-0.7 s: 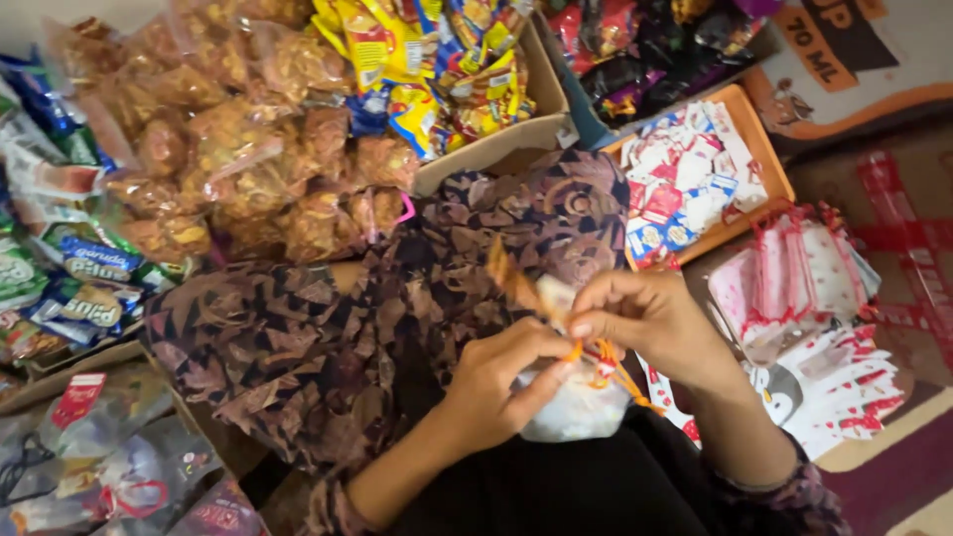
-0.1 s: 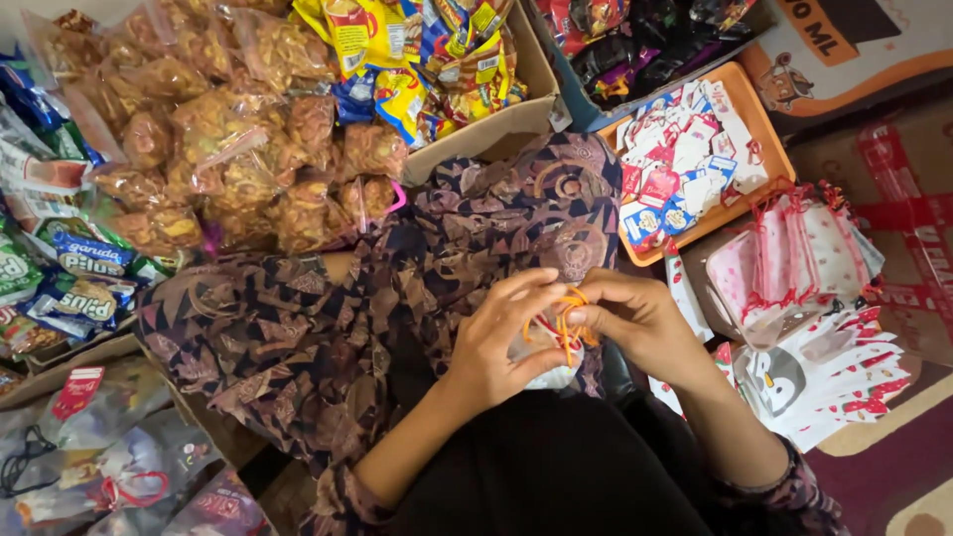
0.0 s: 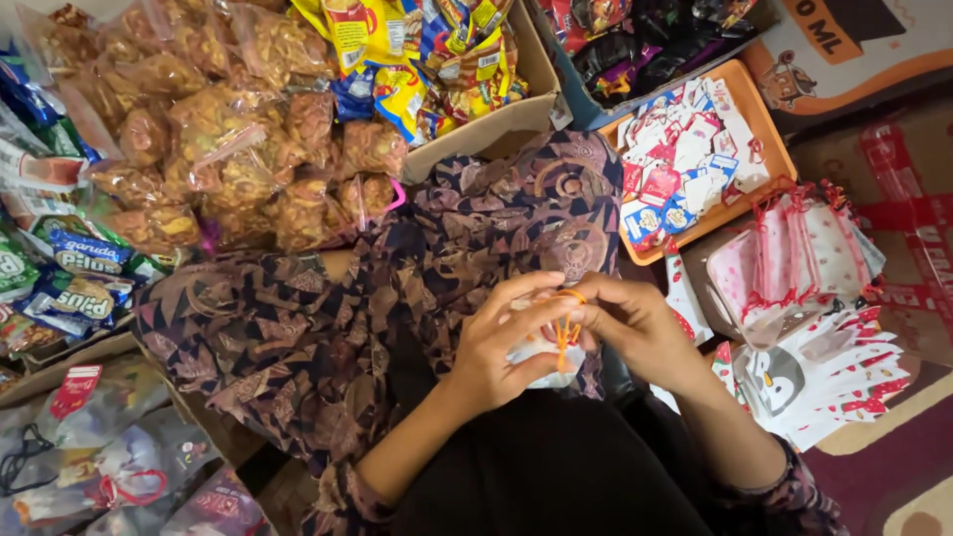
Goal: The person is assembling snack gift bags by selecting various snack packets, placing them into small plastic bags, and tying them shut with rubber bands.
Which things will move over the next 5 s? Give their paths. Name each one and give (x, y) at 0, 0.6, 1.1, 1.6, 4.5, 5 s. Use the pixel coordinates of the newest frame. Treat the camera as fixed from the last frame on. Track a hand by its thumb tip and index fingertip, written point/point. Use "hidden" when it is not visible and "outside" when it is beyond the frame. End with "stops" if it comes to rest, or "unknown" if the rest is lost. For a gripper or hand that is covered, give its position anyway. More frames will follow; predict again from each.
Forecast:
snack gift bag with orange drawstring: (545, 348) (522, 330) (535, 319) (533, 326) outside outside
left hand: (575, 364)/(572, 299) (352, 319)/(437, 346) (524, 327)/(522, 270) (543, 312)/(533, 297) outside outside
right hand: (569, 313)/(562, 321) (621, 296)/(616, 302) (669, 269)/(666, 265) (567, 121)/(563, 115) unknown

